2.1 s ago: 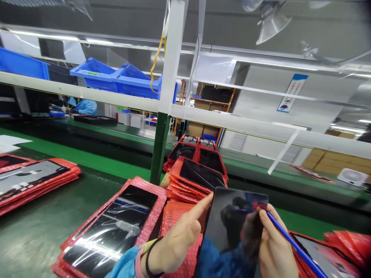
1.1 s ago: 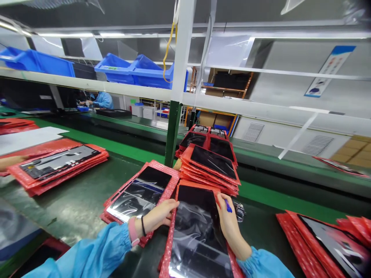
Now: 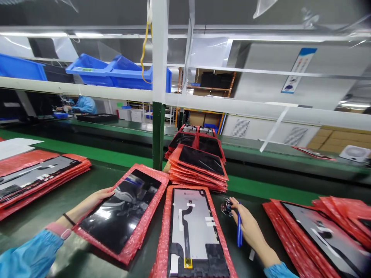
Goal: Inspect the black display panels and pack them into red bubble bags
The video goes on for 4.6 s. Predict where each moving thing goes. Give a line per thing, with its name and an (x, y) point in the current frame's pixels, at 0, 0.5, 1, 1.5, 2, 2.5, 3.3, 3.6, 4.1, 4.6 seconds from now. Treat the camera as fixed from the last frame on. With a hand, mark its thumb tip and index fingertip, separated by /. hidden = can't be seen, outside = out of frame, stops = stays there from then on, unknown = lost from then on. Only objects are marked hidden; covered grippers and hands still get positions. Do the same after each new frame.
black display panel: (195, 234) (195, 234) (195, 234) (195, 234) (197, 229) (200, 207) (193, 188) stops
red bubble bag: (123, 212) (126, 208) (123, 205) stops
blue pen: (239, 228) (257, 231) (234, 234) (230, 235) (236, 230) (290, 228) (256, 202) (258, 200) (257, 202) (260, 207)
left hand: (120, 191)/(122, 192) (124, 187)/(122, 183) (171, 219)/(172, 212) (168, 215)/(169, 206) (192, 211)/(190, 207) (187, 199)/(189, 175) (183, 177)/(176, 154) (179, 175)/(177, 153) (180, 181)/(179, 156) (178, 180)/(178, 156)
right hand: (231, 212)/(231, 209) (239, 208)/(237, 212) (209, 223)/(218, 238) (209, 230)/(219, 242) (218, 216)/(220, 233) (253, 195)/(250, 203) (214, 183)/(224, 195) (217, 186)/(219, 190) (215, 185)/(227, 201) (231, 179)/(222, 179)

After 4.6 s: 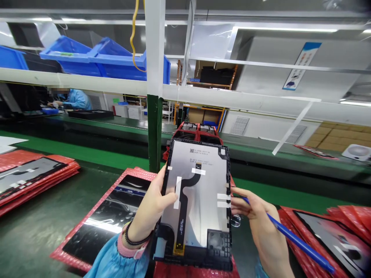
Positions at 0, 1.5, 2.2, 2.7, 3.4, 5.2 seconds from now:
black display panel: (197, 202) (210, 190) (227, 194) (200, 185) (186, 175) (185, 208)
blue pen: (289, 236) (276, 221) (294, 251) (284, 242) (261, 240) (282, 266)
left hand: (179, 195)/(178, 162) (190, 198)/(215, 197) (179, 178)/(178, 186) (145, 172)/(149, 170) (134, 171)/(138, 170) (137, 166)/(135, 174)
right hand: (245, 193)/(232, 190) (251, 199)/(238, 198) (265, 227)/(254, 205) (252, 212)/(245, 188) (226, 221)/(232, 180) (237, 232)/(229, 246)

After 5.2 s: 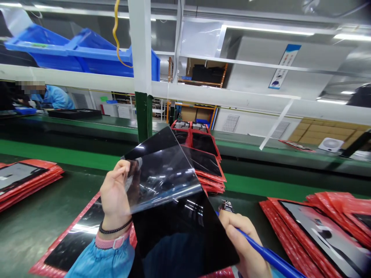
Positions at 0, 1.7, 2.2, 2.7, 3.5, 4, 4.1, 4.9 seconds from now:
black display panel: (177, 207) (181, 222) (190, 225) (216, 233) (222, 225) (215, 219) (215, 219) (205, 227)
blue pen: (267, 253) (237, 248) (266, 243) (303, 237) (266, 208) (260, 206) (260, 206) (261, 198)
left hand: (125, 167)/(122, 176) (144, 203)/(148, 206) (157, 230)/(165, 233) (178, 229)/(160, 200) outside/(187, 199) (204, 246)/(193, 205) (204, 245)/(193, 204) (174, 192)/(181, 179)
right hand: (226, 226)/(219, 239) (197, 245)/(232, 252) unknown

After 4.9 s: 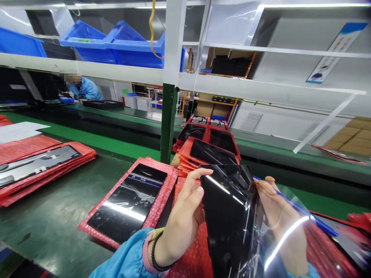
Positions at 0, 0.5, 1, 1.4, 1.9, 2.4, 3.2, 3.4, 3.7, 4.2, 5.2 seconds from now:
black display panel: (231, 224) (234, 226) (235, 224) (243, 226) (261, 231) (253, 237) (261, 249) (244, 243) (229, 238) (226, 234) (224, 232)
blue pen: (297, 207) (296, 207) (303, 214) (310, 222) (318, 225) (312, 229) (307, 229) (276, 216) (266, 212) (267, 212) (274, 215)
left hand: (203, 185)/(210, 173) (206, 180)/(207, 167) (214, 195)/(210, 167) (232, 244)/(227, 179) outside/(220, 172) outside/(231, 187) outside/(235, 201) outside/(227, 199) (215, 260)/(223, 207) (217, 260)/(223, 210) (209, 260)/(226, 221)

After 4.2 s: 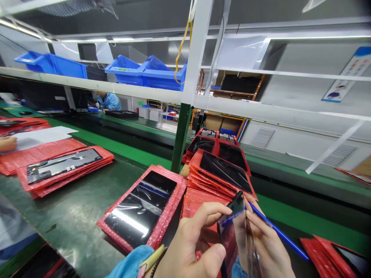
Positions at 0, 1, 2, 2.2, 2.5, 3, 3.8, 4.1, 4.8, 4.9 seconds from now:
black display panel: (237, 239) (234, 237) (235, 241) (227, 246) (216, 252) (214, 254) (140, 205) (144, 207) stops
red bubble bag: (200, 205) (200, 205) (200, 205) (200, 205) (200, 205) (214, 259) (143, 210) (147, 210) (146, 206) (146, 206)
blue pen: (278, 231) (286, 234) (280, 231) (278, 235) (255, 229) (252, 234) (290, 267) (276, 262) outside outside
left hand: (229, 254)/(233, 216) (223, 252)/(237, 225) (216, 231)/(223, 199) (193, 213)/(194, 190) (183, 229)/(182, 225) unknown
right hand: (245, 208)/(243, 198) (248, 210)/(247, 200) (246, 208)/(242, 199) (245, 210)/(246, 204) (232, 212)/(238, 212) (234, 220)/(242, 217) (275, 248)/(272, 236) (274, 249)/(260, 230) (256, 252)/(240, 253) (241, 257)/(239, 269)

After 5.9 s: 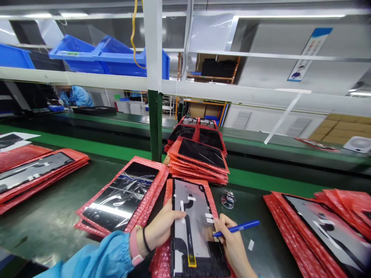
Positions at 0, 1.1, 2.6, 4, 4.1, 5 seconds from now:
black display panel: (196, 228) (192, 183) (188, 182) (205, 175) (206, 177) (185, 159)
blue pen: (237, 229) (272, 205) (253, 198) hidden hidden (246, 202)
left hand: (188, 214)/(185, 200) (179, 164)/(178, 149) (174, 161)/(175, 149) (199, 205)/(218, 203) (202, 217)/(222, 219) (151, 154)/(151, 155)
right hand: (215, 216)/(224, 234) (230, 186)/(226, 181) (219, 181)/(217, 178) unknown

